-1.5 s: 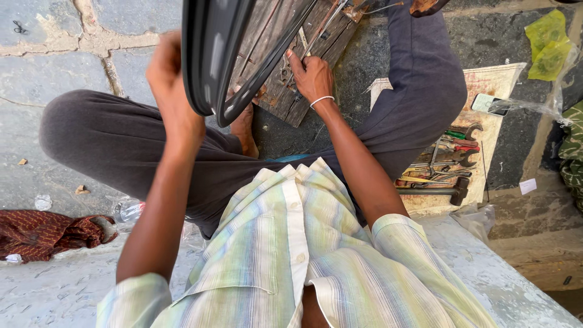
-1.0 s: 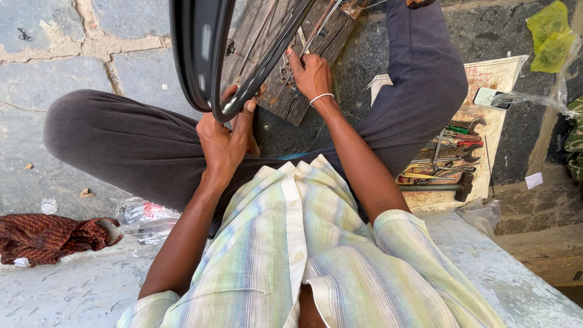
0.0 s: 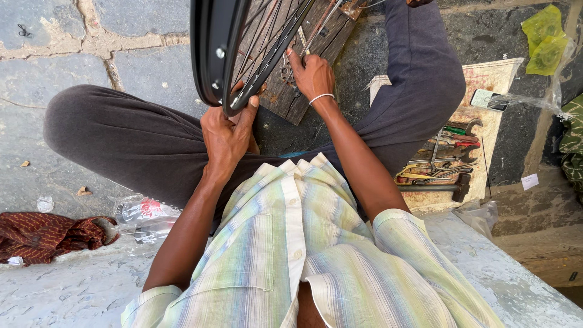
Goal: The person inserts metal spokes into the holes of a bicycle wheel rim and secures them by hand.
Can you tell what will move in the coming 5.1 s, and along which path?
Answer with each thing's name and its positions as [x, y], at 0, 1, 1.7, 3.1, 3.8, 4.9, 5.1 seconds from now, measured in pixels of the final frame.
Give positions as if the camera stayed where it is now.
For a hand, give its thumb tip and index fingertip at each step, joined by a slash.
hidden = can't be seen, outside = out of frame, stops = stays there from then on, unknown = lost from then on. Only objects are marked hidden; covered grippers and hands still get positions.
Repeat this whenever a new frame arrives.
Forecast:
black spoked bicycle wheel: [241, 46] outside outside outside outside outside outside
left hand: [252, 101]/[243, 88] [239, 99]/[186, 27] [251, 104]/[188, 5] [232, 131]/[117, 30] [229, 109]/[157, 22] [245, 121]/[170, 20] [236, 115]/[158, 5]
right hand: [290, 54]/[305, 77] [234, 62]/[215, 10] [219, 49]/[247, 9] [262, 48]/outside [188, 54]/[230, 6] [228, 73]/outside [260, 22]/outside

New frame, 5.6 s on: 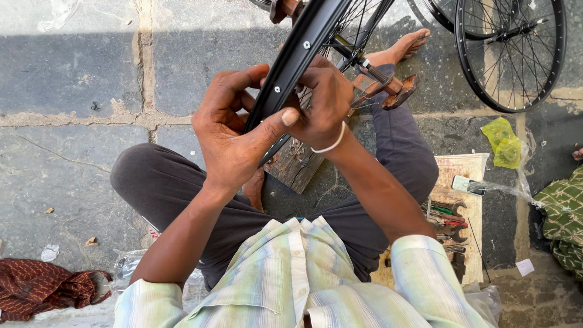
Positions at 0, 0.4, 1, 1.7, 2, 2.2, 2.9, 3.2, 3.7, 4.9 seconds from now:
black spoked bicycle wheel: [312, 53] [312, 61] [312, 51] [310, 59] [312, 55] [310, 55] [314, 58] [314, 61] [315, 59] [290, 109]
small round metal spoke wrench: hidden hidden [304, 99] [313, 102] [296, 89] [297, 88] [300, 83] [302, 81] hidden hidden
left hand: [291, 117]/[266, 74] [295, 122]/[283, 74] [297, 110]/[266, 73] [285, 134]/[252, 82] [289, 111]/[265, 66] [289, 111]/[268, 77] [294, 121]/[266, 75] [293, 120]/[270, 67] [292, 122]/[272, 87] [214, 132]/[229, 132]
right hand: [261, 90]/[290, 62] [286, 104]/[295, 79] [277, 78]/[283, 46] [300, 108]/[319, 91] [287, 96]/[291, 62] [284, 110]/[279, 57] [290, 87]/[296, 71] [296, 87]/[303, 69] [281, 109]/[280, 66] [317, 145]/[323, 157]

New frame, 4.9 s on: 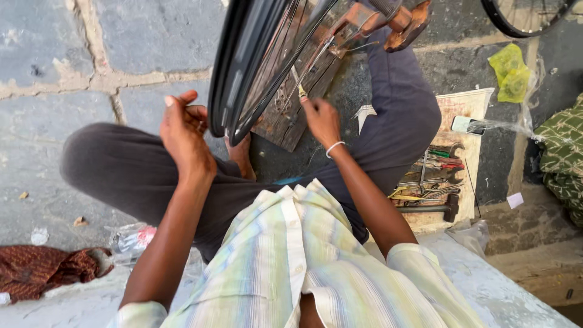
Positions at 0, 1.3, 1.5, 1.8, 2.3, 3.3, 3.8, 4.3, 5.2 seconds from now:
black spoked bicycle wheel: [262, 55] [244, 63] [243, 61] [240, 58] [246, 48] [244, 56] [237, 48] [249, 21] [257, 17]
left hand: [166, 94]/[188, 91] [254, 120]/[250, 112] [252, 119]/[241, 107] [234, 121]/[223, 118] [260, 79]/[206, 33] [229, 127]/[209, 109] [231, 125]/[198, 93] [234, 114]/[192, 63] [241, 111]/[190, 51]
right hand: [303, 96]/[311, 109] [285, 75]/[299, 96] [285, 75]/[299, 97] [285, 74]/[299, 97] [285, 74]/[299, 96] [286, 75]/[300, 97] [237, 118]/[235, 96] [224, 74]/[227, 41] [238, 58]/[251, 54]

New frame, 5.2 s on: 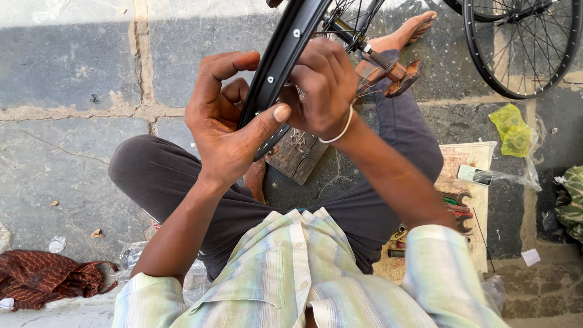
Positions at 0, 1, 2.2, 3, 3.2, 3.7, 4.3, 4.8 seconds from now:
black spoked bicycle wheel: [302, 47] [306, 49] [307, 43] [305, 42] [294, 67] [300, 51] [291, 56] [303, 49]
small round metal spoke wrench: hidden hidden hidden hidden [347, 14] [299, 80] [304, 59] [283, 96]
left hand: [284, 108]/[256, 66] [286, 121]/[270, 76] [290, 93]/[268, 40] [296, 88]/[269, 36] [279, 64]/outside [281, 119]/[252, 73] [237, 95]/[245, 77] [259, 96]/[251, 88]
right hand: [283, 76]/[296, 70] [268, 97]/[290, 70] [271, 77]/[298, 48] [303, 51]/[313, 31] [332, 49]/[344, 29] [289, 93]/[298, 68] [293, 85]/[310, 66] [268, 108]/[293, 96]

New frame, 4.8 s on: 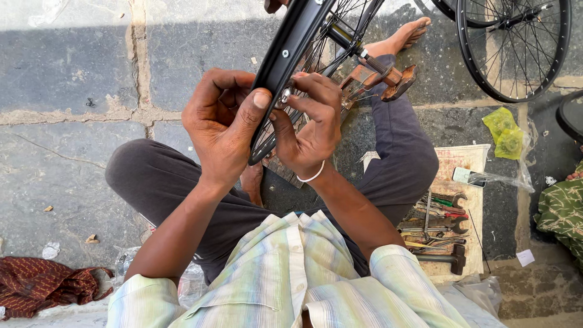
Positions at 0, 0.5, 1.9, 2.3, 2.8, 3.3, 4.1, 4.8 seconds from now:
black spoked bicycle wheel: [305, 50] [303, 50] [297, 56] [299, 78] [267, 98] [263, 104] [271, 105] [283, 83]
small round metal spoke wrench: [285, 96] [286, 88] [294, 68] [344, 37] [307, 130] [303, 123] [301, 123] [277, 109]
left hand: [262, 95]/[253, 88] [263, 91]/[263, 75] [264, 72]/[256, 64] [279, 45]/[268, 33] [194, 112]/[210, 112] [269, 162]/[260, 144] [274, 149]/[268, 141] [270, 136]/[251, 105]
right hand: [270, 107]/[295, 96] [280, 101]/[288, 67] [286, 76]/[273, 48] [340, 52]/[345, 37] [301, 141]/[309, 138] [299, 131]/[301, 124] [298, 131]/[301, 124] [268, 119]/[271, 98]

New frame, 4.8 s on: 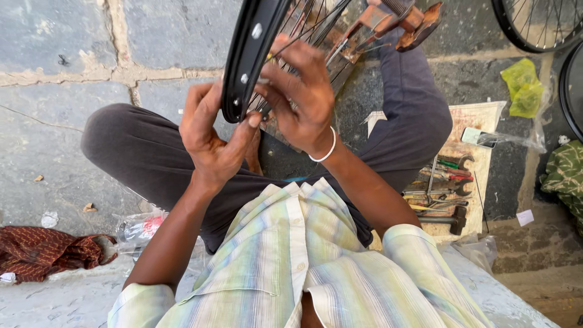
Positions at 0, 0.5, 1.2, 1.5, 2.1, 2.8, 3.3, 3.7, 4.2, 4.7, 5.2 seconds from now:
black spoked bicycle wheel: [273, 46] [291, 13] [274, 33] [278, 20] [276, 20] [277, 14] [293, 1] [293, 4] [281, 14] [283, 6] [281, 11]
small round metal spoke wrench: [266, 80] [277, 76] [298, 69] [292, 70] [279, 72] hidden hidden hidden hidden hidden hidden
left hand: [259, 113]/[233, 75] [274, 94]/[242, 48] [262, 122]/[205, 22] [262, 100]/[218, 39] [261, 107]/[223, 44] [272, 98]/[242, 38] [274, 100]/[235, 32] [286, 71]/[250, 6] [253, 135]/[196, 49] [260, 106]/[226, 63] [261, 112]/[222, 52]
right hand: [256, 92]/[258, 67] [266, 59]/[271, 28] [289, 71]/[312, 38] [271, 81]/[264, 27] [233, 76]/[267, 40] [276, 66]/outside [268, 44]/[279, 10] [287, 38]/outside [262, 81]/[279, 56] [248, 77]/[242, 34] [257, 86]/[257, 45]

